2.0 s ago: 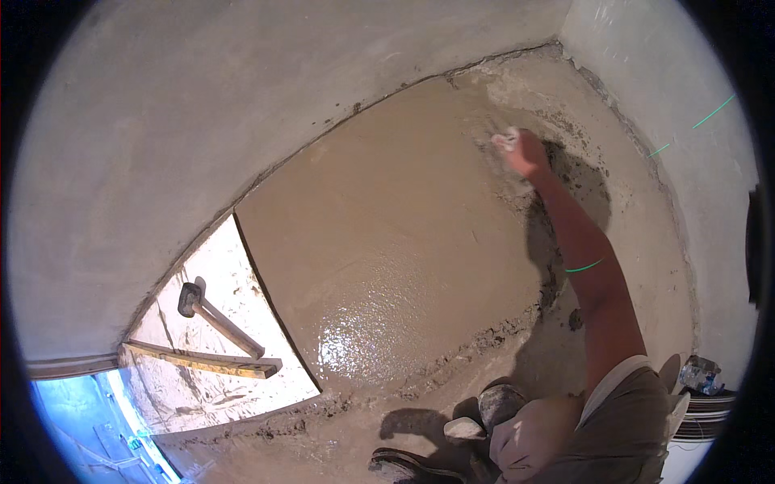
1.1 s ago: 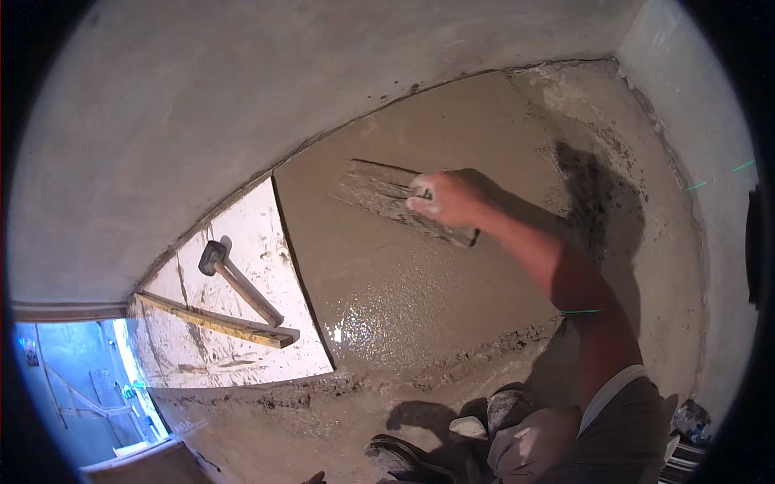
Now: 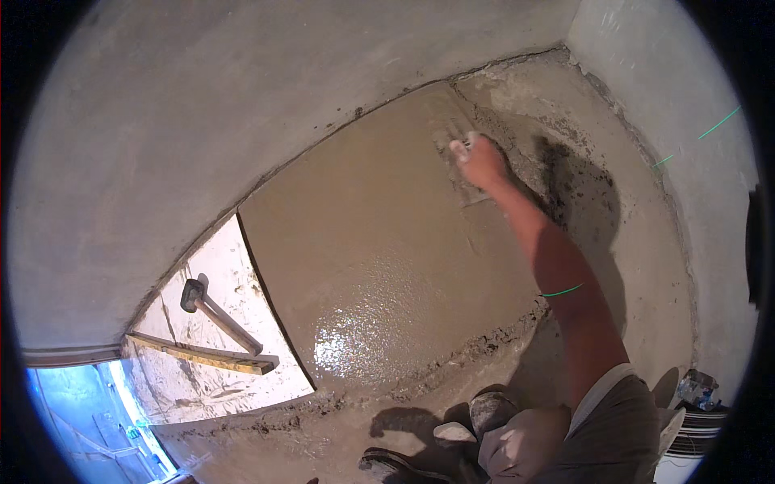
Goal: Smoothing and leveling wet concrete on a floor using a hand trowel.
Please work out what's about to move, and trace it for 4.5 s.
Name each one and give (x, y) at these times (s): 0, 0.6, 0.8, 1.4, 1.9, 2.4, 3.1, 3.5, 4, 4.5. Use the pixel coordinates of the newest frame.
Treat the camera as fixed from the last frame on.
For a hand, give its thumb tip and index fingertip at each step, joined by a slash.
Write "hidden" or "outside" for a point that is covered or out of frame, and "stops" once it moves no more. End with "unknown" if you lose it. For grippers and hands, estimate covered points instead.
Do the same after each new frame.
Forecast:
rectangular hand trowel: (461, 155) (428, 148) (372, 181) (325, 231) (392, 358) (469, 235) (471, 280) (574, 186) (567, 163) (573, 247)
left hand: outside/(314, 479) outside/(319, 474) outside/(318, 483) outside outside/(311, 477) (334, 481)/(324, 453) (335, 483)/(326, 455) outside/(319, 458) (334, 474)/(322, 447) (334, 458)/(327, 429)
right hand: (450, 147)/(466, 144) (442, 152)/(448, 138) (376, 176)/(386, 158) (319, 229)/(330, 207) (406, 374)/(411, 354) (477, 254)/(493, 243) (475, 285)/(488, 269) (571, 181)/(578, 193) (570, 163)/(579, 180) (578, 245)/(582, 257)

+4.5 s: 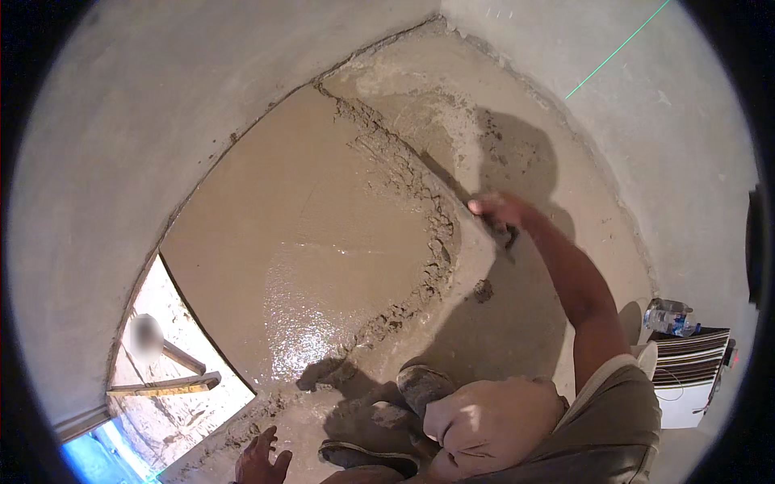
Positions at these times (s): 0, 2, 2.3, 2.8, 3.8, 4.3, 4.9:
rectangular hand trowel: (466, 208) (409, 176) (387, 208) (402, 186) (366, 152) (394, 254) (349, 239)
left hand: (286, 454)/(272, 428) outside/(268, 465) (279, 473)/(266, 451) (279, 473)/(266, 450) (280, 470)/(269, 447) (280, 465)/(271, 442) (286, 467)/(270, 443)
right hand: (470, 206)/(480, 216) (414, 199)/(429, 192) (391, 209)/(405, 199) (409, 201)/(422, 190) (375, 162)/(387, 155) (406, 261)/(417, 245) (347, 251)/(365, 244)

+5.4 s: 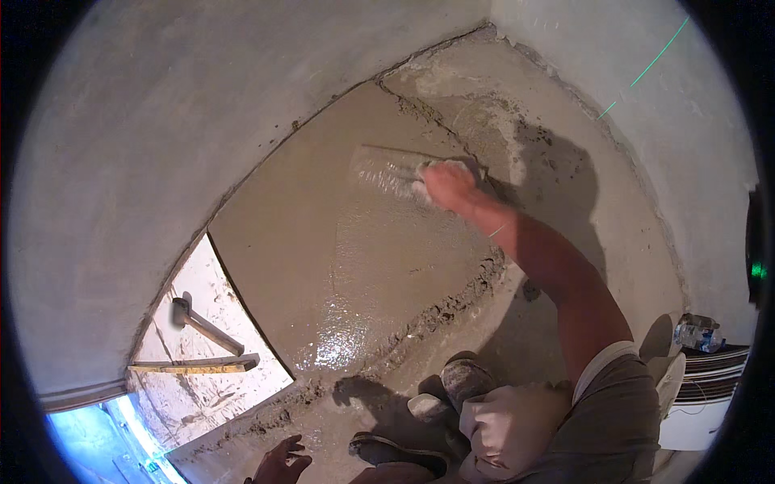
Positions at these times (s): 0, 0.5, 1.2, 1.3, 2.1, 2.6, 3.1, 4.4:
rectangular hand trowel: (409, 174) (462, 251) (382, 290) (380, 332) (400, 196) (366, 358) (306, 289) (244, 255)
left hand: (307, 459)/(299, 436) (310, 457)/(303, 433) (310, 459)/(299, 437) (312, 459)/(300, 437) outside/(308, 462) (319, 480)/(306, 458) outside/(316, 467) outside/(328, 482)
right hand: (418, 191)/(430, 182) (474, 258)/(484, 246) (394, 302)/(406, 290) (388, 335)/(397, 322) (393, 199)/(404, 188) (376, 364)/(377, 349) (319, 298)/(325, 288) (240, 270)/(241, 259)

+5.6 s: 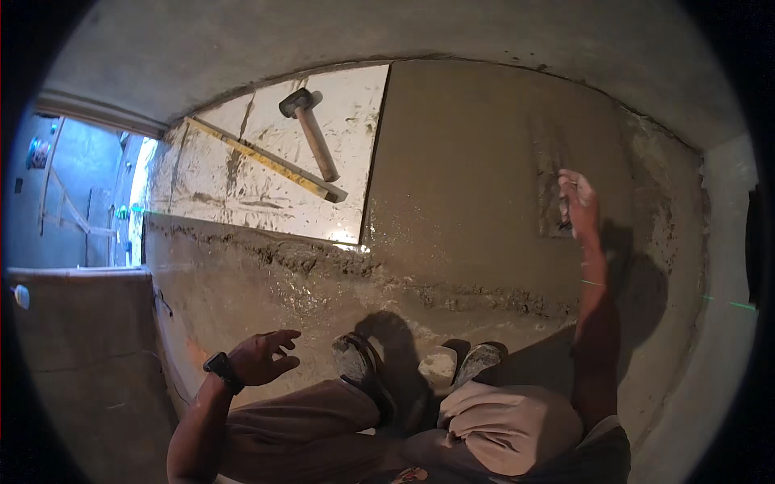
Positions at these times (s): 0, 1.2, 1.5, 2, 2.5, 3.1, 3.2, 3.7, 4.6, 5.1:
rectangular hand trowel: (552, 179) (438, 237) (433, 283) (434, 241) (446, 210) (436, 146) (425, 127) (404, 102) (391, 266) (465, 269)
left hand: (295, 363)/(295, 334) (296, 371)/(295, 344) (292, 373)/(292, 345) (293, 370)/(293, 344) (295, 371)/(293, 344) (306, 375)/(309, 342) (306, 377)/(311, 341) (294, 385)/(299, 350) (324, 396)/(336, 349) (281, 281)/(277, 237)
right hand: (564, 180)/(562, 175) (448, 250)/(446, 237) (450, 298)/(446, 282) (449, 260)/(445, 246) (459, 240)/(459, 224) (422, 171)/(420, 151) (406, 153)/(404, 136) (383, 116)/(387, 101) (367, 296)/(362, 280) (467, 315)/(482, 284)

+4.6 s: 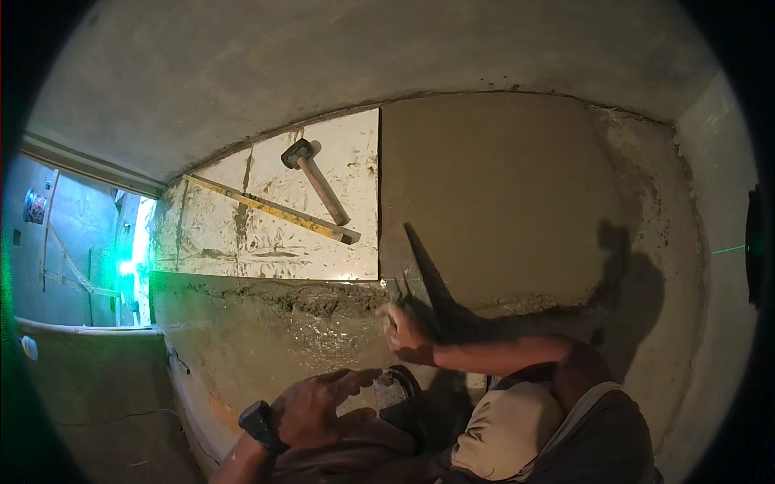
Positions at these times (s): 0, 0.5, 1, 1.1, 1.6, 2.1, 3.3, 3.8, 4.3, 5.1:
rectangular hand trowel: (408, 294) (479, 281) (622, 309) (632, 305) (639, 273) (626, 291) (410, 140) (411, 139) (415, 203) (608, 327)
left hand: (373, 419)/(378, 372) (315, 316)/(305, 276) (322, 351)/(327, 314) (323, 343)/(329, 309) (321, 349)/(321, 313) (338, 347)/(334, 312) (375, 365)/(392, 324) (365, 371)/(380, 328) (374, 370)/(388, 332) (371, 358)/(393, 322)
right hand: (389, 326)/(382, 312) (488, 322)/(496, 292) (616, 311)/(623, 312) (630, 310)/(632, 318) (636, 264)/(640, 270) (625, 286)/(623, 288) (396, 157)/(409, 132) (402, 137)/(412, 129) (412, 211)/(417, 201) (602, 340)/(612, 342)

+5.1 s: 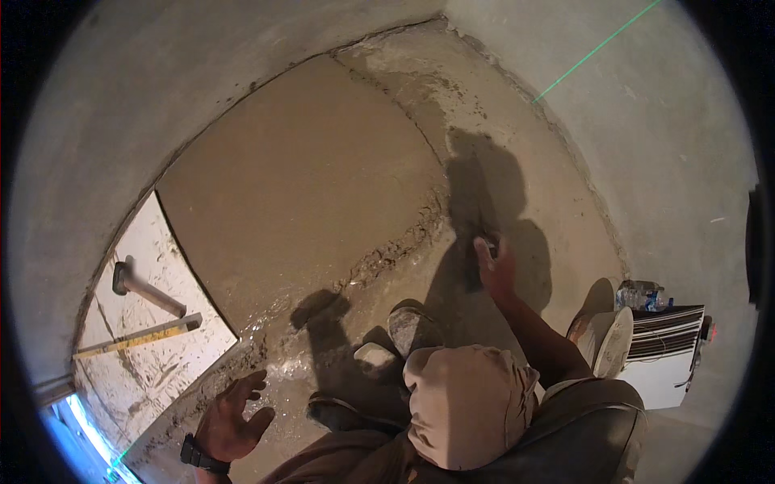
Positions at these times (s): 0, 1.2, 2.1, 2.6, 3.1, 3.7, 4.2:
rectangular hand trowel: (475, 227) (402, 228) (212, 192) (226, 209) (313, 303) (490, 208) (442, 279)
left hand: (269, 415)/(260, 376) (293, 378)/(284, 345) (296, 387)/(286, 345) (290, 384)/(282, 346) (301, 387)/(295, 351) (281, 396)/(272, 359) (284, 380)/(276, 346)
right hand: (476, 243)/(491, 235) (418, 258)/(417, 237) (207, 194)/(220, 177) (220, 206)/(229, 195) (332, 308)/(324, 287) (491, 221)/(498, 216) (455, 303)/(460, 286)

